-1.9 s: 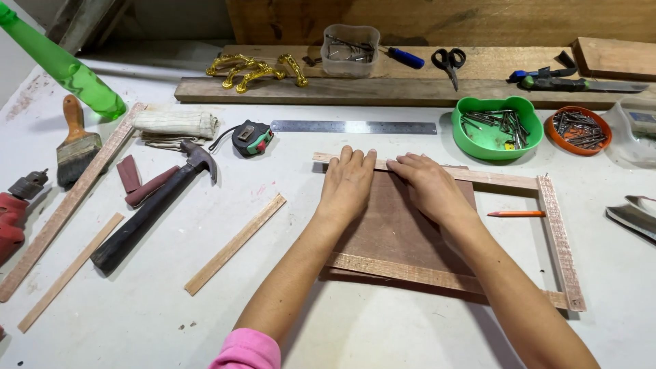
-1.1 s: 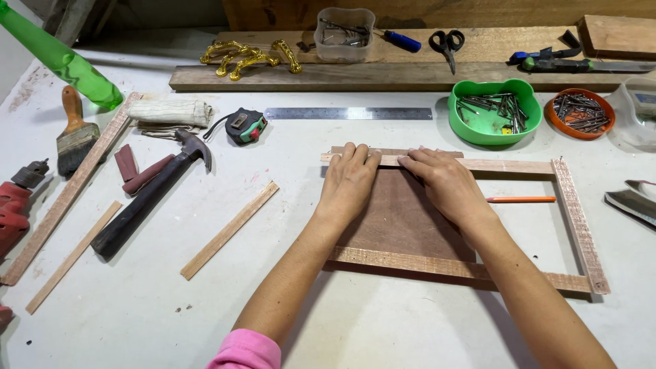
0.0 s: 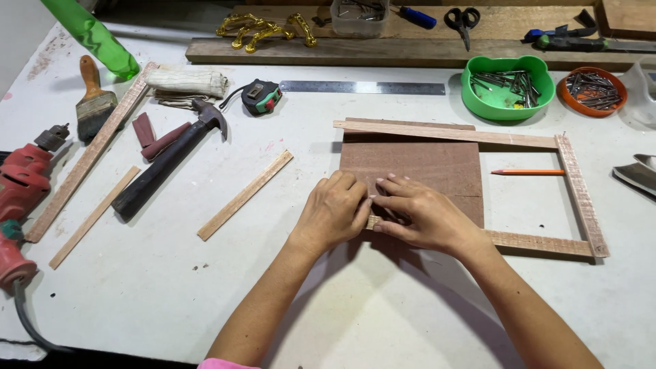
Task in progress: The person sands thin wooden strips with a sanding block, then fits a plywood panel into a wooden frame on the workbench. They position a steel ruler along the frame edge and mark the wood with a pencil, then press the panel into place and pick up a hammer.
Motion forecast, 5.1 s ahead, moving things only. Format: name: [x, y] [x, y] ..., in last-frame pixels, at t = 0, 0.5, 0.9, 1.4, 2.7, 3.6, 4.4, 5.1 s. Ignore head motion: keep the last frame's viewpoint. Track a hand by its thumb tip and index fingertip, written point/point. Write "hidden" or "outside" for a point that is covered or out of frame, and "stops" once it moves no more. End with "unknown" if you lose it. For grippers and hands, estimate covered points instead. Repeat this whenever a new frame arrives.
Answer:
short thin wooden strip: [245, 196] [245, 196] [245, 196] [245, 196] [309, 178] [334, 180] [335, 180] [327, 182]
left hand: [365, 200]/[359, 198] [366, 201]/[359, 201] [356, 197]/[350, 197] [286, 182]/[288, 172] [314, 163]/[314, 147] [341, 158]/[334, 148] [342, 157]/[334, 143] [417, 163]/[417, 150]
right hand: [380, 231]/[375, 197] [379, 232]/[377, 210] [370, 220]/[365, 196] [321, 194]/[307, 174] [347, 186]/[334, 156] [357, 185]/[364, 141] [359, 187]/[366, 141] [428, 184]/[428, 149]

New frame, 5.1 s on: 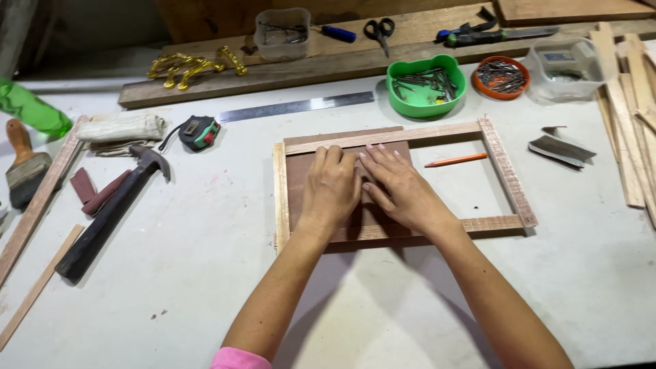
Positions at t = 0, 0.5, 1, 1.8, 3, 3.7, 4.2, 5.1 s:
orange pencil: [456, 160] [456, 160] [461, 159] [391, 146] [275, 113] [272, 115] [263, 90] [275, 169]
steel ruler: [297, 107] [297, 107] [297, 107] [297, 107] [297, 107] [286, 114] [279, 91] [297, 165]
left hand: [354, 170]/[351, 159] [434, 164]/[436, 156] [448, 167]/[452, 162] [386, 155]/[387, 143] [268, 119]/[272, 107] [264, 125]/[268, 108] [252, 93]/[259, 74] [289, 165]/[277, 137]
right hand: [368, 188]/[361, 155] [450, 180]/[447, 151] [472, 176]/[466, 157] [411, 165]/[404, 139] [295, 117]/[286, 101] [296, 118]/[286, 102] [298, 93]/[290, 84] [315, 176]/[313, 165]

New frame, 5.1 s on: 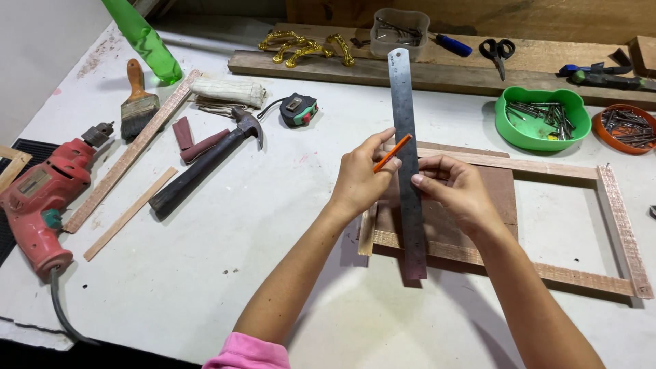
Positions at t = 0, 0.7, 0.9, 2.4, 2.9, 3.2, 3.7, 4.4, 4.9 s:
orange pencil: [383, 162] [382, 175] [382, 178] [409, 190] [365, 168] [362, 165] [361, 162] [358, 164] [352, 160]
steel ruler: [407, 164] [407, 185] [406, 189] [467, 132] [414, 217] [403, 226] [401, 231] [389, 231] [383, 232]
left hand: [398, 161]/[393, 131] [397, 184]/[398, 146] [395, 187]/[398, 147] [429, 200]/[401, 177] [381, 172]/[373, 160] [372, 170]/[364, 152] [371, 167]/[365, 149] [364, 167]/[356, 144] [360, 163]/[357, 143]
right hand: [417, 179]/[416, 168] [421, 176]/[417, 164] [420, 178]/[416, 164] [449, 141]/[540, 90] [415, 181]/[431, 136] [403, 192]/[413, 153] [393, 194]/[405, 165] [393, 207]/[389, 158] [390, 209]/[387, 158]

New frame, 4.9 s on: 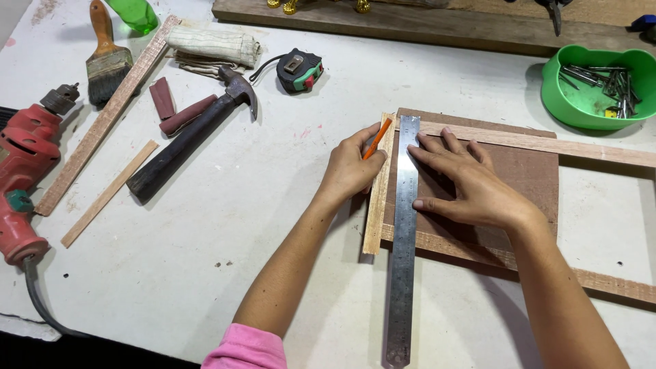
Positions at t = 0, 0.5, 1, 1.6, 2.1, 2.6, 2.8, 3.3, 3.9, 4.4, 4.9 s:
orange pencil: [371, 149] [365, 146] [359, 143] [362, 148] [364, 148] [360, 158] [364, 163] [353, 195] [354, 203] stops
steel ruler: [404, 236] [399, 236] [398, 235] [393, 234] [391, 233] stops
left hand: [381, 154]/[377, 125] [376, 152]/[370, 128] [372, 150]/[369, 129] [374, 153]/[370, 132] [375, 154]/[374, 134] [380, 162]/[365, 146] [388, 172]/[367, 151] [365, 198]/[359, 176] [366, 212]/[358, 183] [364, 215]/[356, 184] [365, 213]/[363, 185]
right hand: [415, 213]/[414, 148] [410, 213]/[411, 147] [410, 214]/[410, 147] [404, 214]/[405, 147] [404, 216]/[405, 148] [404, 221]/[406, 147] stops

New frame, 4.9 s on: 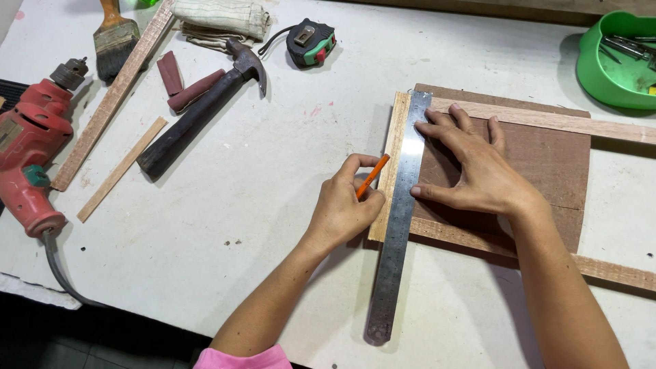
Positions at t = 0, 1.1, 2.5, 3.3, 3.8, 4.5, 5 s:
short thin wooden strip: [390, 166] [390, 164] [372, 160] stops
orange pencil: [365, 186] [368, 185] [369, 194] [374, 200] [372, 199] [408, 192] [420, 195]
steel ruler: [401, 213] [401, 213] [403, 208] [403, 207] [402, 212] [398, 226] [388, 224]
left hand: [375, 196]/[374, 166] [375, 192]/[374, 164] [400, 184]/[378, 214] [408, 190]/[380, 218] [400, 186]/[402, 183] [420, 207]/[394, 195] [419, 200]/[396, 193]
right hand: [415, 205]/[423, 127] [417, 210]/[423, 128] [415, 221]/[428, 121] [413, 218]/[427, 121] [414, 223]/[429, 124] [431, 200]/[428, 133] [424, 205]/[439, 139]

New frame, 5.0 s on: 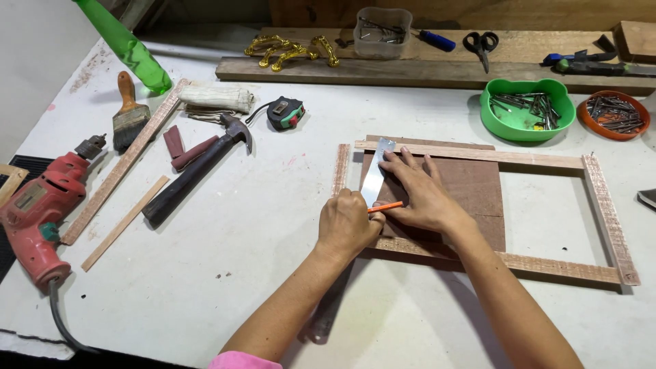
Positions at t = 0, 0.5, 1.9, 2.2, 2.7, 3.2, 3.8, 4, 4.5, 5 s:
orange pencil: [375, 208] [396, 171] [400, 96] [398, 96] [443, 108] [550, 152] [617, 152] [611, 159] stops
steel ruler: [353, 236] [368, 174] [383, 86] stops
left hand: [375, 213]/[356, 209] [389, 174]/[377, 160] [391, 92]/[388, 87] [391, 93]/[388, 87] [445, 107]/[443, 94] [551, 153]/[561, 144] [617, 142]/[628, 140] [611, 143]/[612, 143] [601, 137]/[607, 136] [452, 133]/[448, 132]
right hand: [379, 216]/[383, 164] [404, 171]/[396, 140] [417, 94]/[411, 76] [412, 94]/[413, 79] [455, 114]/[457, 88] [578, 159]/[582, 141] [651, 155]/[651, 148] [642, 157]/[637, 150] [627, 148]/[626, 139] [463, 142]/[463, 131]

